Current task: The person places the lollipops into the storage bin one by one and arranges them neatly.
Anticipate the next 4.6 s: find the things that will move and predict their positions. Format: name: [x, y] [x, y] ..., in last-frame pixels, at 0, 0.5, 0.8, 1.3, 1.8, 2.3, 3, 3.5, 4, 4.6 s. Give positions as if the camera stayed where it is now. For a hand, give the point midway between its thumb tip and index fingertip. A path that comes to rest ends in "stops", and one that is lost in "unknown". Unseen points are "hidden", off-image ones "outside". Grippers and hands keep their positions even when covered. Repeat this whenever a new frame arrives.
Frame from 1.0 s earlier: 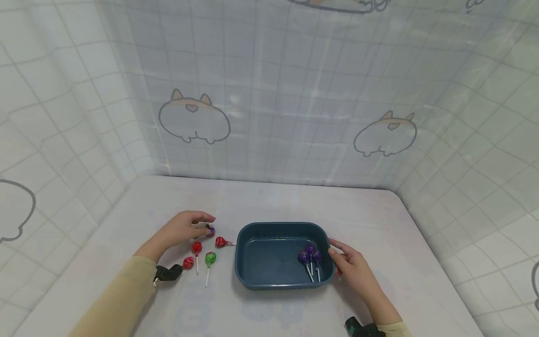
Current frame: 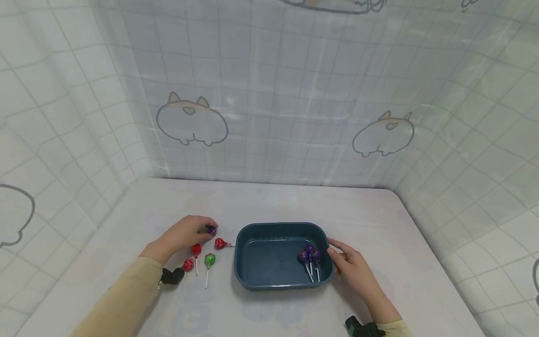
purple lollipop: [213, 230] [212, 217] [210, 215] [212, 213] [221, 209] [243, 214] [278, 218] [298, 229] [298, 245] [298, 249]
left hand: [205, 235] [206, 221] [206, 219] [209, 217] [217, 212] [238, 217] [275, 221] [294, 233] [293, 249] [292, 253]

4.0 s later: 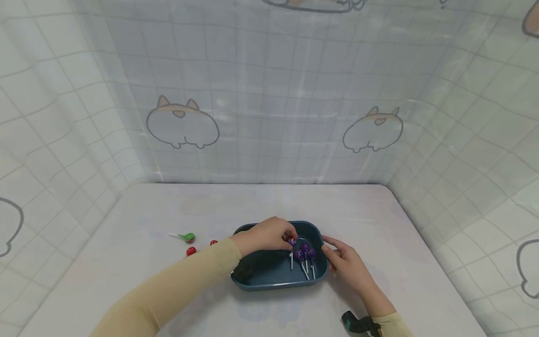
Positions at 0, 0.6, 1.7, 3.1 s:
left hand: [287, 247] [287, 252] [287, 251] [251, 230]

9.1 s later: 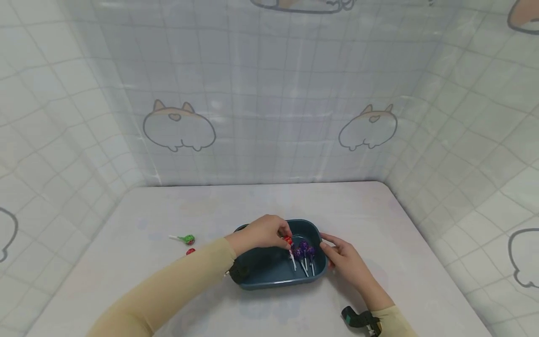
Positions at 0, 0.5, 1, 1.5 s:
red lollipop: [288, 241] [284, 251] [287, 251] [289, 253]
left hand: [283, 246] [278, 255] stops

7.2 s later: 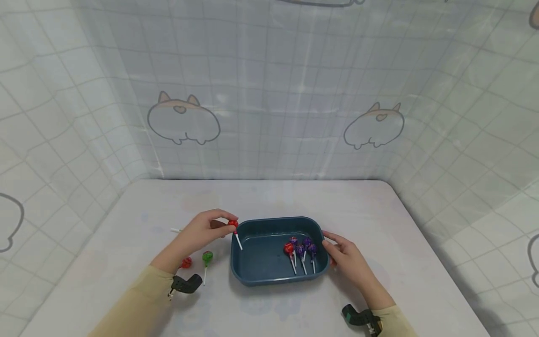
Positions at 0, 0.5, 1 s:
red lollipop: [233, 224] [253, 222] [272, 224]
left hand: [228, 227] [248, 227] [268, 227]

